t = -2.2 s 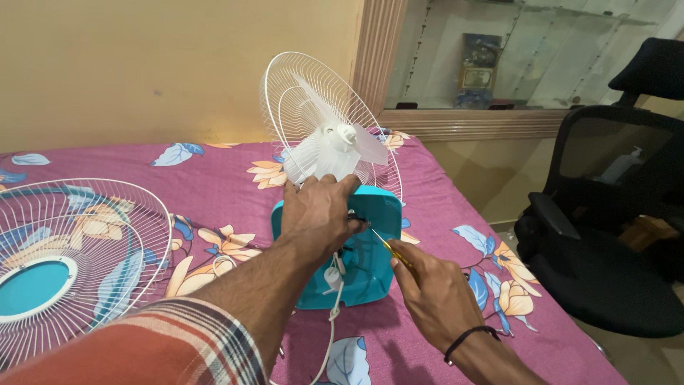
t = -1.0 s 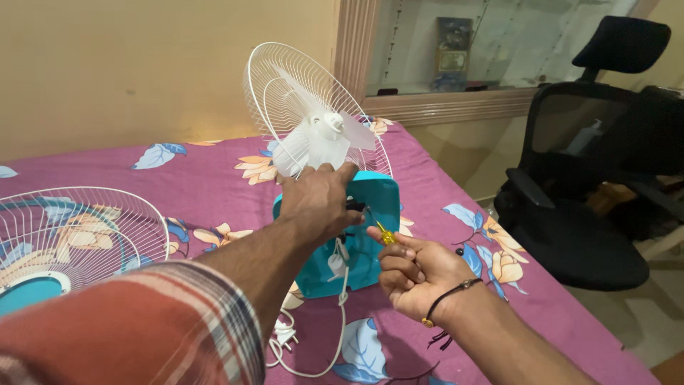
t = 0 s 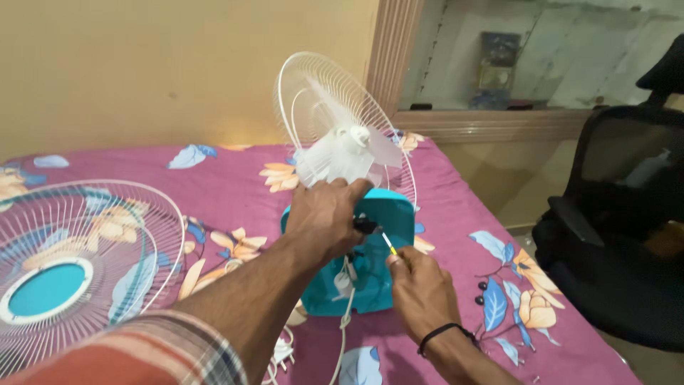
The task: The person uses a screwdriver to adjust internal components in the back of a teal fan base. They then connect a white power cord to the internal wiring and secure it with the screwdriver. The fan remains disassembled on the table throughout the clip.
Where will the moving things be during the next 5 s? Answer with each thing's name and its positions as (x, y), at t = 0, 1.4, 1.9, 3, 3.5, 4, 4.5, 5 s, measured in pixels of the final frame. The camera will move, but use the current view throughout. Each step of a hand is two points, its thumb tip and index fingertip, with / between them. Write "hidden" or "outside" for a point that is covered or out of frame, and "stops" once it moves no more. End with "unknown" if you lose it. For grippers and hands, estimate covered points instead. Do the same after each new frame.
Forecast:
left hand: (364, 237)/(365, 194) (367, 236)/(364, 194) (370, 231)/(364, 191) stops
right hand: (394, 259)/(395, 263) (395, 255)/(397, 259) (398, 247)/(378, 249) (394, 249)/(395, 251) (399, 253)/(380, 255) (405, 248)/(381, 251) (399, 254)/(392, 236) (401, 252)/(393, 234)

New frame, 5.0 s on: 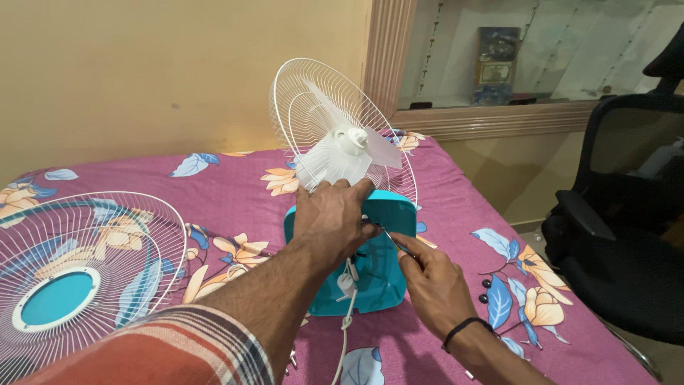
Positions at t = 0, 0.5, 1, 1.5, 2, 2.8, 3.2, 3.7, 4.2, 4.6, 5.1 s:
right hand: (403, 254)/(396, 237) (397, 251)/(389, 236) (404, 244)/(397, 250) (400, 256)/(403, 262) (393, 249)/(381, 261) (393, 259)/(398, 264) (400, 267)/(400, 242) (399, 267)/(400, 243) (401, 261)/(400, 248) (405, 246)/(381, 243) (399, 253)/(404, 264)

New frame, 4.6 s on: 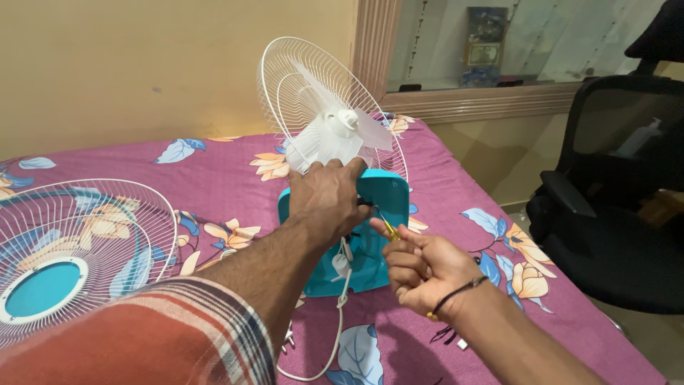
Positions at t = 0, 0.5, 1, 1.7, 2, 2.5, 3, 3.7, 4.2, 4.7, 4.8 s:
left hand: (369, 215)/(357, 175) (374, 211)/(358, 174) (370, 217)/(357, 176) (353, 218)/(361, 173) (353, 219)/(356, 173) (357, 222)/(359, 172) (363, 220)/(356, 172) (355, 216)/(358, 173) stops
right hand: (400, 225)/(376, 222) (394, 232)/(399, 243) (396, 235)/(400, 241) (402, 220)/(390, 237) (396, 235)/(398, 241) (393, 233)/(397, 240) (395, 222)/(374, 224) (389, 234)/(392, 235) (384, 228)/(386, 246) (395, 215)/(386, 220) (396, 215)/(382, 219)

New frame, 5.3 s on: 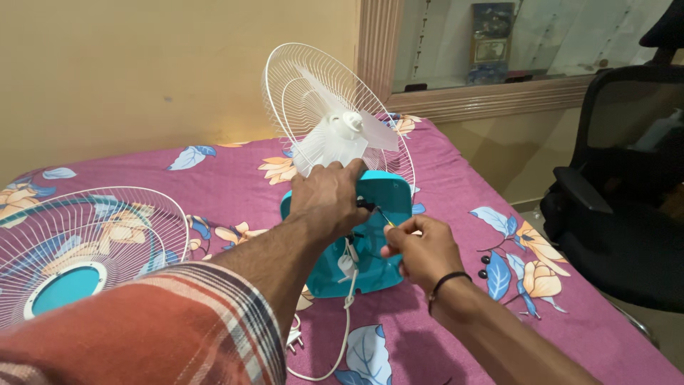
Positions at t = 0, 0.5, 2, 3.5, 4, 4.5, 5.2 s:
right hand: (387, 228)/(390, 238) (388, 232)/(382, 241) (395, 227)/(382, 243) (392, 242)/(391, 221) (393, 239)/(391, 217) (392, 236)/(389, 218) (396, 232)/(378, 219)

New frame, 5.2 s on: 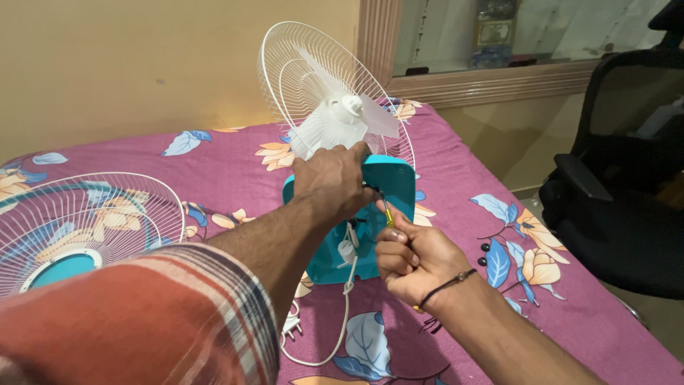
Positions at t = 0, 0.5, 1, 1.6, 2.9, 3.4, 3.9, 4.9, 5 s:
left hand: (376, 200)/(359, 162) (379, 198)/(360, 161) (381, 198)/(361, 164) (375, 198)/(364, 161) (373, 199)/(363, 159) (366, 200)/(362, 159) (358, 204)/(361, 161) (298, 237)/(290, 185) (305, 226)/(297, 169)
right hand: (400, 217)/(382, 204) (397, 224)/(402, 230) (401, 219)/(401, 224) (400, 212)/(384, 218) (394, 217)/(407, 224) (389, 211)/(393, 231) (395, 221)/(389, 231) (388, 231)/(380, 220) (374, 224)/(367, 222)

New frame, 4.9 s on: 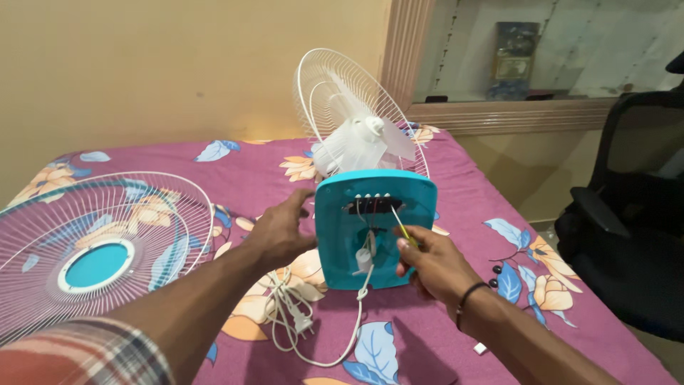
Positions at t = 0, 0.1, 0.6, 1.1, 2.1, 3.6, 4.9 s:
yellow-handled screwdriver: (405, 232) (394, 229) (379, 228) (379, 226) (386, 231) (371, 232) (372, 250)
left hand: (316, 244)/(311, 195) (323, 234)/(319, 180) (346, 216)/(347, 171) (351, 213)/(351, 170) (352, 208)/(358, 171) (342, 209)/(354, 171) (333, 213)/(350, 175)
right hand: (401, 243)/(395, 233) (389, 236)/(382, 234) (376, 238)/(374, 241) (371, 234)/(377, 222) (386, 241)/(379, 224) (370, 235)/(367, 220) (363, 234)/(366, 244)

